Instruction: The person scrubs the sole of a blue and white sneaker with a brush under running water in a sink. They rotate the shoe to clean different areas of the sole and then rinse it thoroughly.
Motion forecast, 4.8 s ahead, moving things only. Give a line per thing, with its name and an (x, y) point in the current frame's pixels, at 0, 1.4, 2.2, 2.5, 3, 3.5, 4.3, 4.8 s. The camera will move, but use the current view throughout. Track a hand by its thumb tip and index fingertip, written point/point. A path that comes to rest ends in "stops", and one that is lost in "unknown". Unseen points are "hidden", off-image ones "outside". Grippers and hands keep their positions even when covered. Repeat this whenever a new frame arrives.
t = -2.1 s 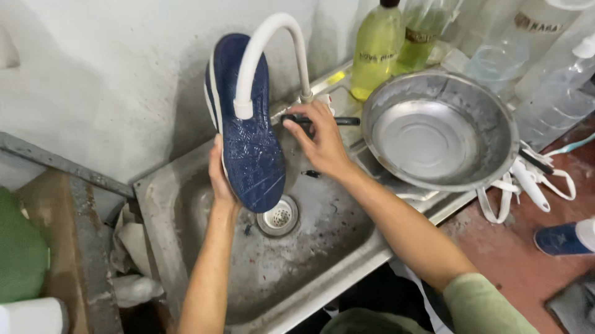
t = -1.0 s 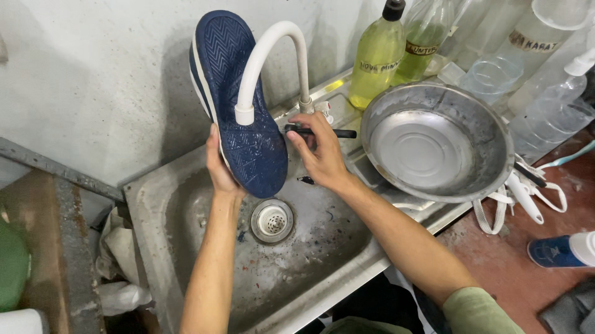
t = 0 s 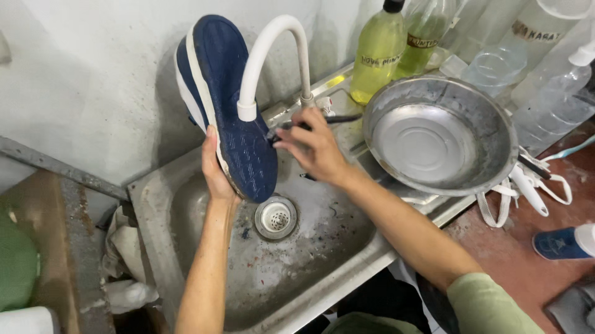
blue and white sneaker: (229, 108) (207, 105) (211, 114) (207, 113) (208, 114) (212, 119) (217, 116) (224, 120)
black-handled scrub brush: (314, 124) (322, 125) (314, 132) (307, 138) (315, 134) (317, 132) (305, 142) (298, 143)
left hand: (214, 127)/(240, 128) (188, 136)/(213, 128) (197, 147)/(221, 135) (215, 152)/(221, 134) (203, 155)/(225, 139) (193, 152)/(220, 138) (216, 150)/(230, 139) (217, 151)/(240, 136)
right hand: (277, 148)/(281, 143) (284, 142)/(287, 132) (280, 146)/(279, 135) (273, 153)/(274, 140) (277, 149)/(277, 138) (286, 140)/(280, 132) (271, 161)/(269, 149) (278, 157)/(277, 151)

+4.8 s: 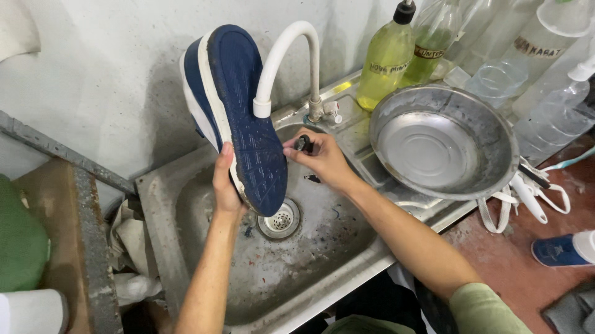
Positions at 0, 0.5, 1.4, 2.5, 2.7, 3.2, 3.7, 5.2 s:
blue and white sneaker: (237, 119) (251, 131) (249, 133) (248, 137) (244, 133) (237, 117) (230, 116) (232, 98)
black-handled scrub brush: (307, 145) (313, 147) (307, 155) (304, 161) (304, 154) (314, 140) (325, 127) (323, 134)
left hand: (229, 148)/(251, 135) (234, 139)/(261, 143) (239, 135)/(264, 144) (233, 137)/(257, 144) (231, 138)/(257, 143) (229, 132)/(249, 130) (215, 136)/(239, 130) (219, 113)/(241, 109)
right hand: (287, 157)/(286, 152) (286, 170)/(287, 164) (283, 171)/(285, 165) (282, 171)/(281, 168) (281, 164)/(281, 158) (283, 156)/(277, 144) (293, 144)/(290, 136) (291, 146)/(292, 133)

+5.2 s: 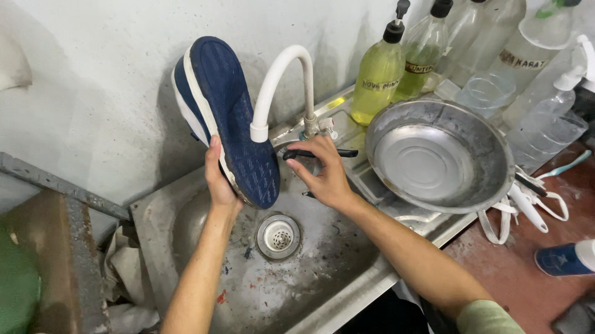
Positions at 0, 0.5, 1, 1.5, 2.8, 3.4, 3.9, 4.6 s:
blue and white sneaker: (227, 121) (229, 125) (235, 128) (227, 123) (235, 141) (248, 144) (245, 146) (252, 150)
black-handled scrub brush: (320, 153) (316, 155) (314, 158) (323, 149) (312, 159) (312, 162) (308, 159) (316, 142)
left hand: (214, 137)/(236, 131) (214, 140)/(235, 132) (222, 145)/(246, 136) (220, 150)/(243, 139) (228, 158)/(254, 148) (234, 157)/(262, 153) (235, 157)/(263, 157) (235, 152)/(263, 154)
right hand: (288, 166)/(288, 153) (285, 167)/(286, 154) (280, 177)/(279, 165) (288, 161)/(289, 149) (278, 182)/(276, 169) (280, 195)/(279, 186) (276, 191)/(274, 186) (286, 170)/(282, 162)

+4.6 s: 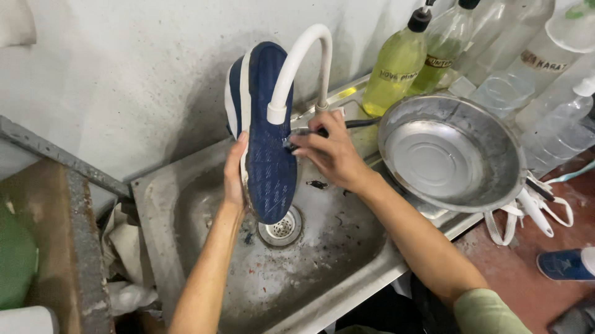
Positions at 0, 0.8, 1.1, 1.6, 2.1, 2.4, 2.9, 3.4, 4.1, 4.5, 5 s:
blue and white sneaker: (263, 133) (265, 136) (268, 138) (270, 141) (274, 142) (272, 143) (270, 142) (272, 144) (276, 150) (274, 147) (270, 142)
black-handled scrub brush: (330, 129) (334, 127) (335, 131) (337, 126) (333, 130) (334, 126) (327, 140) (322, 149) (332, 135) (348, 128) (342, 136)
left hand: (246, 133)/(273, 138) (247, 132)/(271, 139) (253, 130)/(276, 141) (254, 138)/(278, 146) (260, 136)/(283, 143) (258, 140)/(282, 149) (259, 134)/(282, 141) (258, 139)/(280, 145) (262, 139)/(286, 143) (258, 147)/(275, 155) (250, 145)/(271, 150)
right hand: (297, 156)/(293, 147) (298, 150)/(294, 142) (296, 158)/(293, 152) (302, 149)/(299, 141) (295, 154)/(291, 147) (300, 149)/(294, 140) (290, 168)/(284, 159) (284, 181)/(279, 175) (292, 160)/(287, 150) (308, 137)/(310, 124) (313, 138)/(313, 121)

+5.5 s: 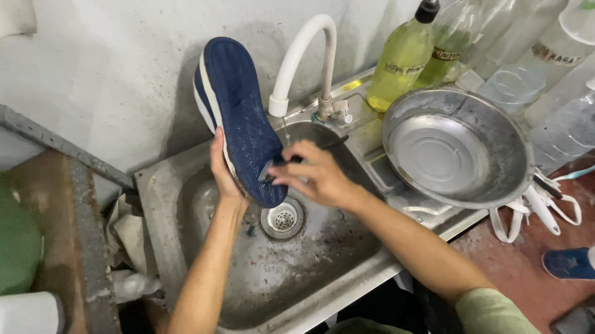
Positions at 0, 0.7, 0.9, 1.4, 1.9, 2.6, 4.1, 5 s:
blue and white sneaker: (242, 122) (215, 109) (205, 105) (213, 107) (229, 92) (278, 153) (295, 194) (304, 214)
black-handled scrub brush: (305, 155) (309, 151) (312, 150) (306, 156) (310, 151) (301, 162) (331, 112) (320, 101)
left hand: (219, 134)/(243, 132) (198, 130)/(222, 119) (190, 134)/(214, 119) (190, 126)/(215, 113) (238, 129)/(259, 117) (273, 119)/(273, 140) (266, 118)/(291, 125) (287, 128)/(307, 138)
right hand: (275, 186)/(273, 180) (279, 179)/(277, 175) (283, 174)/(283, 174) (297, 159)/(287, 156) (297, 151)/(296, 143) (277, 221)/(278, 131) (287, 151)/(285, 141) (288, 169)/(277, 158)

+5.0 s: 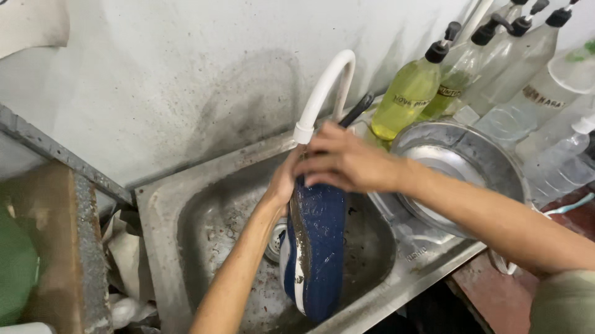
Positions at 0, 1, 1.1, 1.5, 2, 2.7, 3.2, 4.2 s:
blue and white sneaker: (314, 237) (312, 238) (312, 235) (308, 232) stops
black-handled scrub brush: (338, 128) (331, 142) (326, 166) (330, 156) (339, 151) (332, 188) (324, 196) (372, 170)
left hand: (303, 151)/(319, 161) (303, 154)/(317, 166) (310, 148)/(322, 163) (292, 155)/(306, 171) (295, 152)/(302, 172) (287, 155)/(291, 177) (285, 156)/(291, 176) (284, 153)/(294, 164)
right hand: (303, 192)/(293, 180) (307, 197)/(301, 186) (306, 223)/(302, 216) (309, 211)/(305, 203) (314, 198)/(311, 191) (309, 241)/(309, 235) (318, 203)/(314, 197) (355, 175)/(358, 169)

